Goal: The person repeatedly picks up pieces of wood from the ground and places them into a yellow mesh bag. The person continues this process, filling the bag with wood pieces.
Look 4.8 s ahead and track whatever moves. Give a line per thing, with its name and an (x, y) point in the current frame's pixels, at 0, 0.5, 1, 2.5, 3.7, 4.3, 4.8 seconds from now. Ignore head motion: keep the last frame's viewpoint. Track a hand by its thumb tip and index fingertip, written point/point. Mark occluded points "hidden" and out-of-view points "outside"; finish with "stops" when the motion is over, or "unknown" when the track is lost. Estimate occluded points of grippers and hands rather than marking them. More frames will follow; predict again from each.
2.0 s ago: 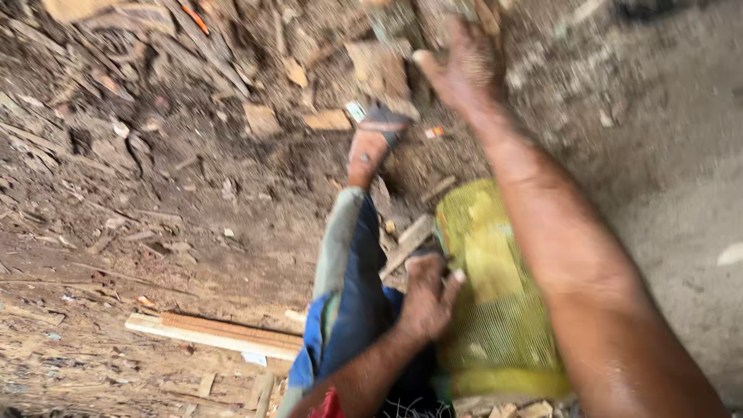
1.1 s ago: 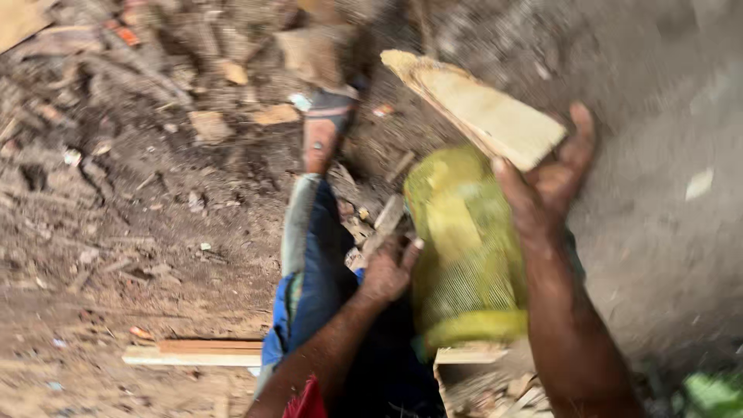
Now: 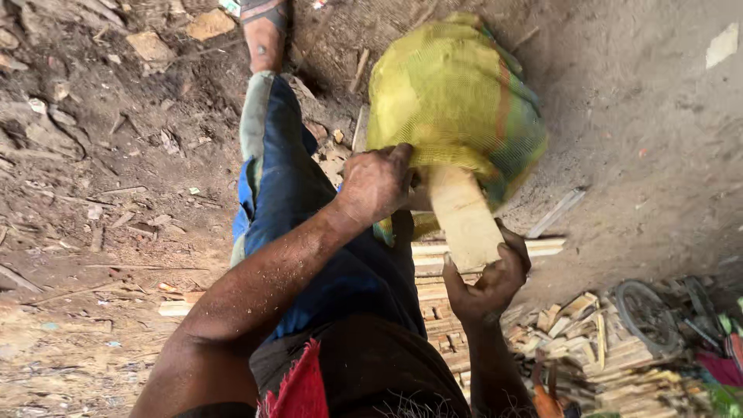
yellow mesh bag: (455, 110) (453, 108) (452, 101) (485, 132) (445, 96) (447, 98) (434, 118)
pale wedge-shaped wood piece: (462, 211) (456, 172) (463, 177) (458, 146) (453, 98) (444, 95) (431, 87)
left hand: (412, 174)/(406, 157) (431, 188)/(421, 158) (477, 157)/(463, 108) (443, 95)/(444, 82) (486, 126)/(485, 117) (475, 147)/(462, 121) (372, 87)/(374, 90)
right hand: (449, 256)/(500, 242) (443, 208)/(489, 204) (441, 201)/(489, 188) (442, 186)/(482, 163) (454, 149)/(461, 145) (449, 152)/(454, 146) (455, 201)/(450, 177)

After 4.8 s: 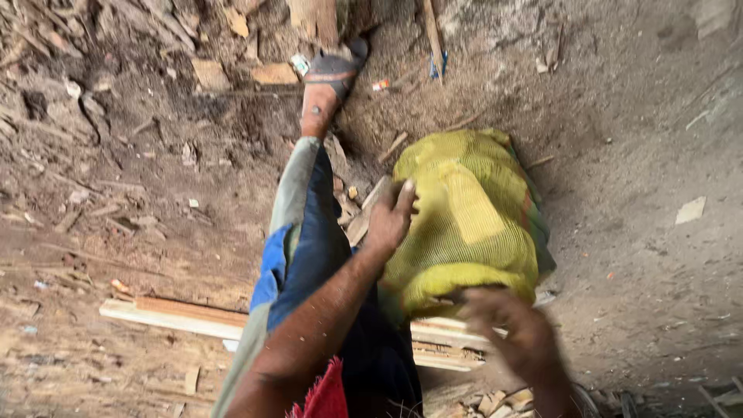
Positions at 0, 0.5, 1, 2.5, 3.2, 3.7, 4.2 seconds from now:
yellow mesh bag: (467, 221) (467, 221) (467, 221) (466, 222) (453, 220) (452, 219) (445, 218)
dark bark-covered wood piece: hidden hidden outside (449, 337) (452, 310) (463, 313) (459, 304)
left hand: (415, 187)/(412, 184) (399, 201)/(394, 201) (397, 197)/(391, 195) (395, 292)/(407, 265) (397, 293)/(407, 270) (401, 297)/(411, 272) (400, 287)/(407, 264)
right hand: (470, 318)/(468, 292) outside (339, 14)/outside (458, 374)/(461, 326) (463, 309)/(488, 291) (480, 312)/(500, 291) (473, 301)/(492, 283)

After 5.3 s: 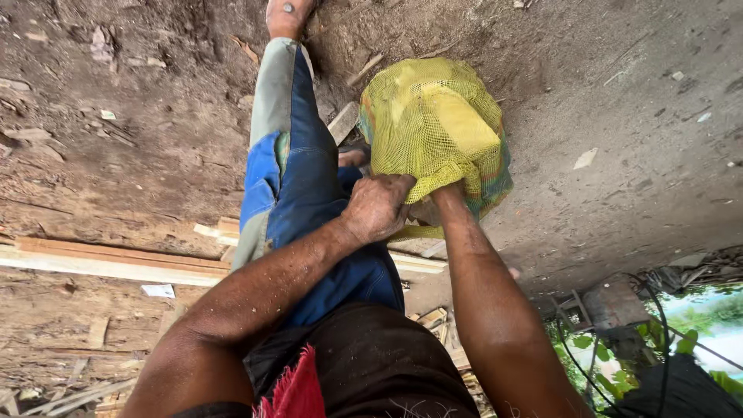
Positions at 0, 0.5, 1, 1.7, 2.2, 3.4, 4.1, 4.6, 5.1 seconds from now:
yellow mesh bag: (434, 137) (439, 139) (438, 142) (438, 146) (438, 146) (438, 146) (458, 172) (464, 177) (465, 186)
broad rough brown wood slab: hidden hidden hidden hidden outside (524, 239) (431, 270) (447, 248) (406, 252)
left hand: (406, 205)/(407, 188) (404, 205)/(407, 188) (419, 185)/(421, 156) (448, 163)/(424, 119) (436, 126)/(420, 119) (451, 189)/(494, 169) (494, 144)/(512, 126) (505, 155)/(492, 144) (440, 229)/(441, 221)
right hand: (423, 150)/(432, 136) (414, 121)/(425, 107) (423, 165)/(430, 157) outside outside (530, 306)/(533, 295) (438, 338)/(445, 297) (434, 309)/(456, 275) (397, 283)/(417, 264)

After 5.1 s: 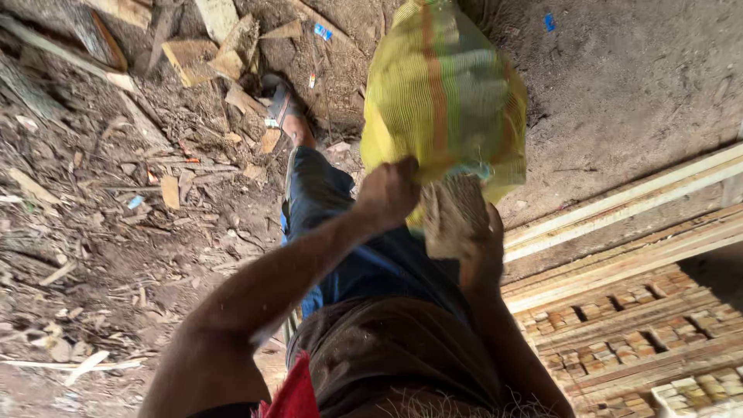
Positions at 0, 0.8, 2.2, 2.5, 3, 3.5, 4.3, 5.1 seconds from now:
yellow mesh bag: (446, 102) (475, 152) (454, 100) (438, 87) (414, 85) (416, 90) (406, 107) (406, 107)
broad rough brown wood slab: (453, 209) (498, 246) hidden hidden hidden hidden (413, 152) (413, 152)
left hand: (416, 176)/(414, 168) (481, 247)/(474, 238) (421, 117)/(416, 120) (400, 94)/(397, 93) (377, 108)/(374, 105) (383, 113)/(375, 101) (269, 182)/(248, 170) (339, 275)/(335, 270)
right hand: (465, 244)/(487, 207) (497, 245)/(521, 225) (437, 94)/(437, 86) (395, 77)/(414, 60) (389, 73)/(401, 49) (409, 97)/(405, 103) (496, 184)/(484, 169) (637, 156)/(639, 135)

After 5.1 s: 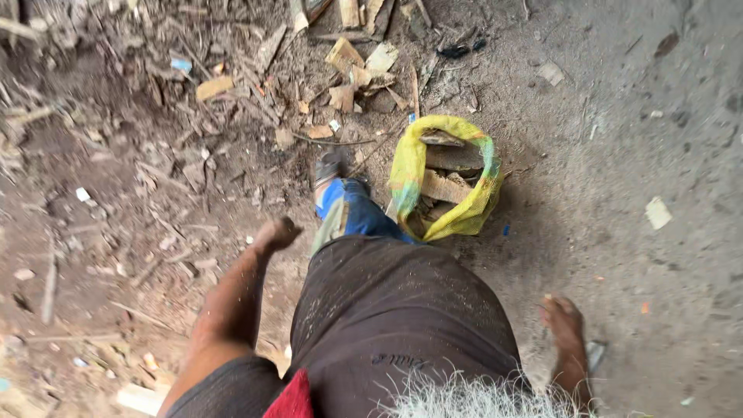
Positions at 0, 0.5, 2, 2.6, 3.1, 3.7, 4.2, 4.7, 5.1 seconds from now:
long grey-green wood slat: (298, 12) (298, 12) (298, 12) (298, 12) (300, 17) (301, 25) (322, 15) (322, 15) (315, 32)
left hand: (307, 229)/(300, 229) (235, 194)/(230, 191) (279, 47)/(277, 52) (319, 31)/(320, 15) (313, 31)/(311, 22) (302, 37)/(299, 37) (294, 64)/(291, 60) (324, 64)/(295, 49) (306, 68)/(296, 62)
right hand: (544, 290)/(546, 287) (474, 264)/(484, 264) (388, 206)/(396, 205) (331, 235)/(334, 230) (335, 223)/(338, 225) (325, 191)/(331, 192) (321, 180)/(325, 182) (315, 217)/(319, 216) (319, 170)/(322, 172)

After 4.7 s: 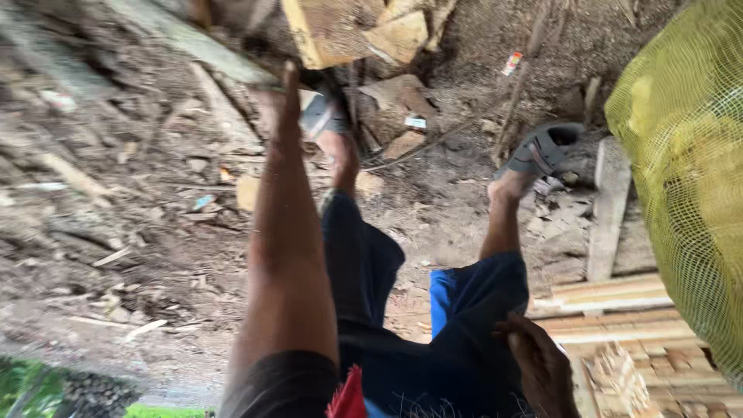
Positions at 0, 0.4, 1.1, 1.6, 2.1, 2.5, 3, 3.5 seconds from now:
yellow mesh bag: (685, 186) (685, 186) (685, 186) outside outside outside outside outside
long grey-green wood slat: (186, 37) (235, 111) outside outside outside outside outside outside
left hand: (293, 47)/(238, 72) (293, 143)/(269, 130) outside outside outside outside outside outside
right hand: (513, 339)/(510, 315) (483, 334)/(480, 304) outside outside outside outside outside outside

